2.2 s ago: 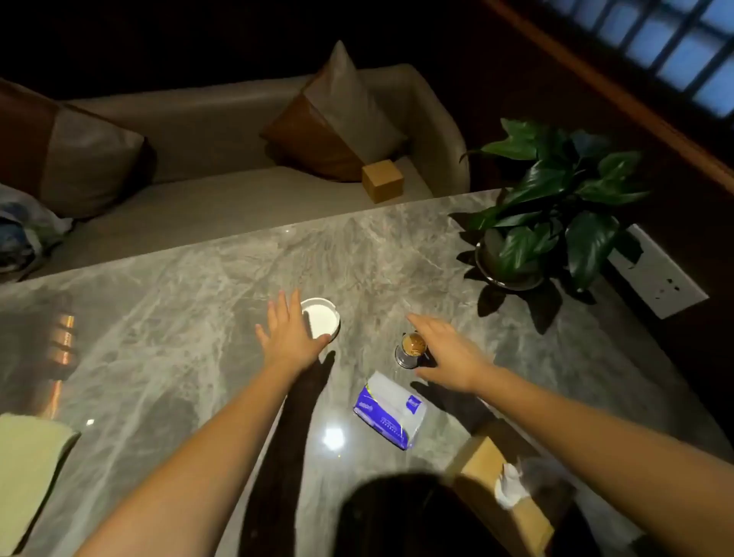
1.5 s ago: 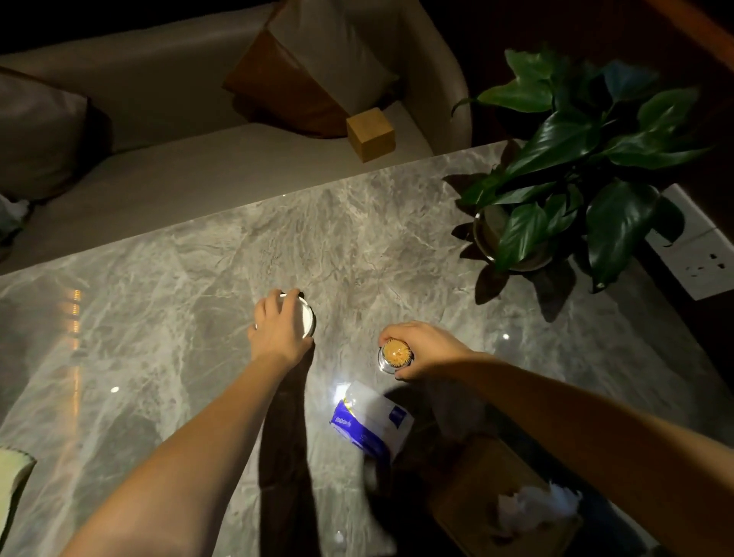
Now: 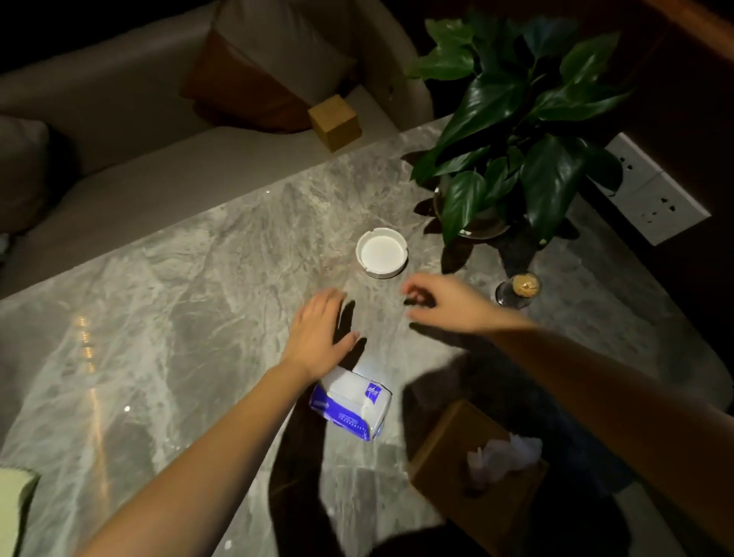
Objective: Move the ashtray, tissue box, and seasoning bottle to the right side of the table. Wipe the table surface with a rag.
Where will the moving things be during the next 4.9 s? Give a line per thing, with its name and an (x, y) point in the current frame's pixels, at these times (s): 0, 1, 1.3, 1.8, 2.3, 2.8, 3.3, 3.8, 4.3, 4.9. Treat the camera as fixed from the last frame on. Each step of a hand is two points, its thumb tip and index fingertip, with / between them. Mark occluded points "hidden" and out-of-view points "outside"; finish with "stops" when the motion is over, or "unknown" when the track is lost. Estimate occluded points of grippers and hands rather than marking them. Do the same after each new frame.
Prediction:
blue and white tissue pack: (351, 403) (384, 364) (420, 321) (427, 285) (427, 283) (437, 279) stops
yellow folded rag: (14, 508) (14, 508) (14, 508) (14, 508) (14, 508) (14, 508) (14, 508) (28, 501) (70, 457) outside
left hand: (358, 330)/(343, 292) (354, 367)/(350, 368) (393, 322)/(387, 323) (415, 299)/(405, 295) (411, 313)/(394, 301) (268, 405)/(226, 362) outside outside outside outside
right hand: (408, 315)/(402, 297) (407, 338)/(402, 337) (441, 295)/(434, 292) (451, 266)/(458, 258) (452, 283)/(449, 251) (305, 372)/(300, 324) (109, 534)/(91, 483) outside outside outside

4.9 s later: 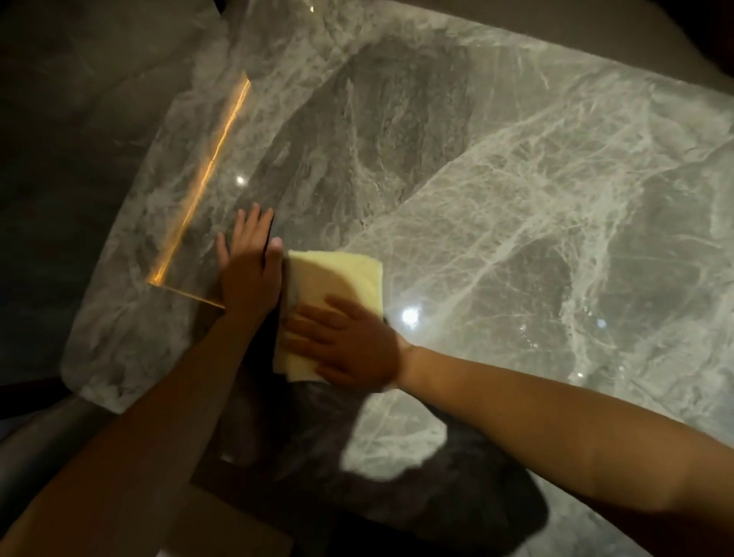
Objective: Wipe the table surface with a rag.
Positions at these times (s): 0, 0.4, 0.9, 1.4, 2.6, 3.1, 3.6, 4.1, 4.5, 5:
yellow folded rag: (330, 314) (436, 225) (605, 189) (643, 221) (491, 352) (479, 384) (550, 234) (483, 328) (463, 368) (487, 377)
left hand: (274, 236)/(269, 208) (366, 254)/(362, 217) (465, 222)/(465, 184) (489, 222)/(492, 186) (454, 281)/(461, 245) (469, 226)/(474, 190) (474, 219)/(477, 184) (528, 248)/(529, 216) (559, 290)/(567, 260) (551, 293)/(565, 263)
right hand: (316, 360)/(293, 335) (405, 246)/(402, 212) (586, 173)/(614, 147) (635, 208)/(632, 179) (478, 359)/(496, 316) (464, 382)/(477, 334) (538, 226)/(556, 194) (481, 338)/(495, 299) (478, 382)/(496, 338) (507, 396)/(521, 351)

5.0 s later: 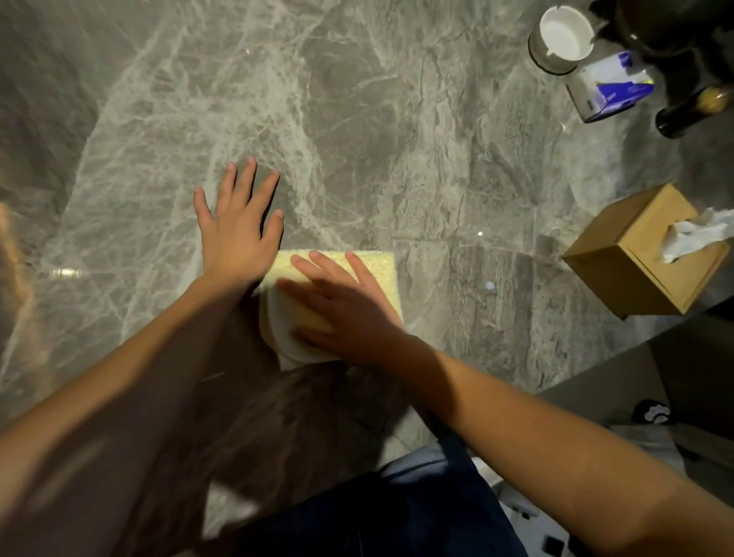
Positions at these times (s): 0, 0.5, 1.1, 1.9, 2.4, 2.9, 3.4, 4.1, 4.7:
yellow folded rag: (330, 308) (446, 268) (490, 257) (446, 74) (370, 95) (398, 231) (396, 15) (317, 97) (433, 31)
left hand: (277, 207)/(273, 171) (272, 206)/(272, 170) (296, 195)/(299, 164) (288, 135)/(273, 103) (277, 134)/(274, 99) (280, 136)/(272, 99) (265, 106)/(251, 74) (249, 78)/(233, 59) (264, 98)/(253, 77)
right hand: (298, 326)/(287, 277) (416, 281)/(413, 237) (456, 261)/(465, 223) (416, 65)/(433, 34) (340, 117)/(327, 78) (362, 267)/(352, 214) (353, 7)/outside (287, 141)/(271, 88) (398, 44)/(411, 3)

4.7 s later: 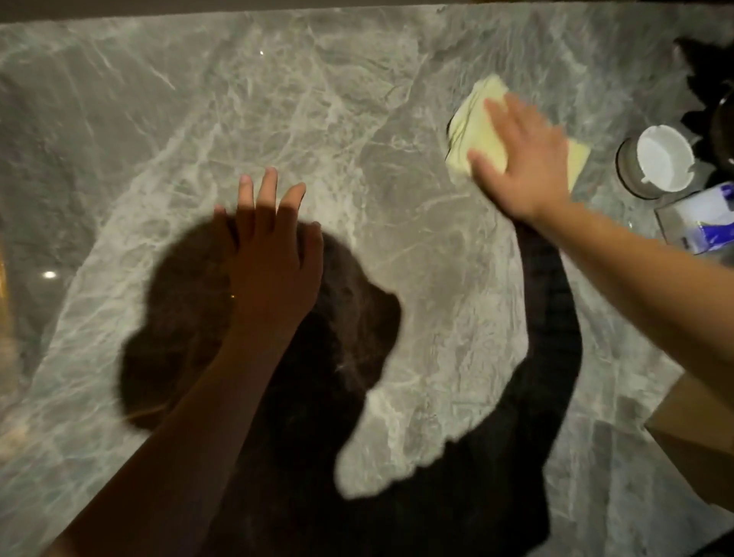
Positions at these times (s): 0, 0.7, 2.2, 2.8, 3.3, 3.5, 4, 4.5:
yellow folded rag: (516, 144) (379, 61) outside outside outside outside outside outside
left hand: (311, 221)/(297, 188) (306, 211)/(272, 173) outside outside outside outside outside outside
right hand: (473, 155)/(490, 105) (327, 66)/(353, 15) outside outside outside outside outside outside

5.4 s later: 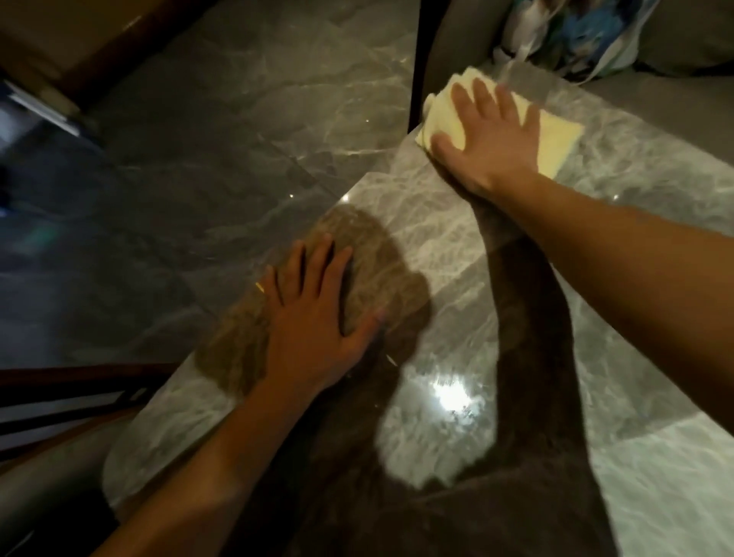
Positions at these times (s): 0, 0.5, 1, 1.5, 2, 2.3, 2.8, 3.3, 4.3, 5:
yellow folded rag: (497, 129) (382, 269) (315, 333) (305, 524) (464, 519) (428, 379) (301, 532) outside outside outside
left hand: (381, 308)/(346, 249) (360, 299)/(318, 235) (196, 410)/(181, 366) (190, 426)/(173, 378) (193, 424)/(175, 378) (178, 425)/(173, 380) (195, 432)/(194, 382) outside/(476, 507) outside outside
right hand: (437, 135)/(461, 86) (321, 290)/(322, 231) (251, 366)/(251, 298) outside/(236, 499) (397, 537)/(402, 451) (364, 375)/(388, 316) outside/(226, 510) outside outside outside

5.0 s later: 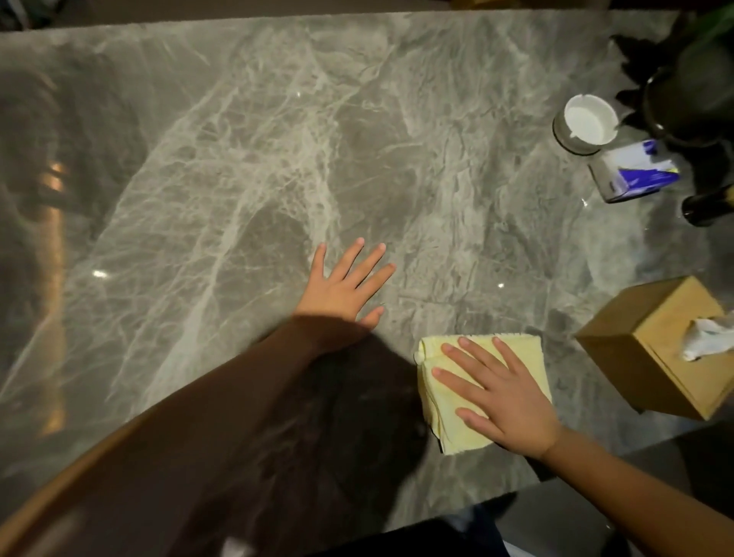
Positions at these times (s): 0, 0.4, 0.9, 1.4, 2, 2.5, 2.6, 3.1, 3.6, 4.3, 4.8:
yellow folded rag: (483, 390) (482, 294) (459, 128) (411, 42) (338, 99) (311, 145) (312, 146) (298, 213) (296, 302) (294, 363) (273, 306)
left hand: (377, 309)/(382, 269) (378, 286)/(386, 242) (368, 195)/(366, 156) (370, 193)/(370, 154) (337, 136)/(319, 96) (348, 125)/(326, 91) (353, 131)/(324, 97) (343, 199)/(310, 170) (340, 286)/(301, 250) (340, 344)/(303, 304) (322, 296)/(290, 258)
right hand: (453, 400)/(435, 361) (453, 303)/(438, 271) (433, 134)/(422, 112) (384, 44)/(377, 20) (310, 117)/(292, 83) (390, 83)/(390, 56) (399, 106)/(404, 79) (398, 110)/(401, 82) (332, 195)/(321, 166) (329, 230)/(316, 192) (315, 226)/(309, 208)

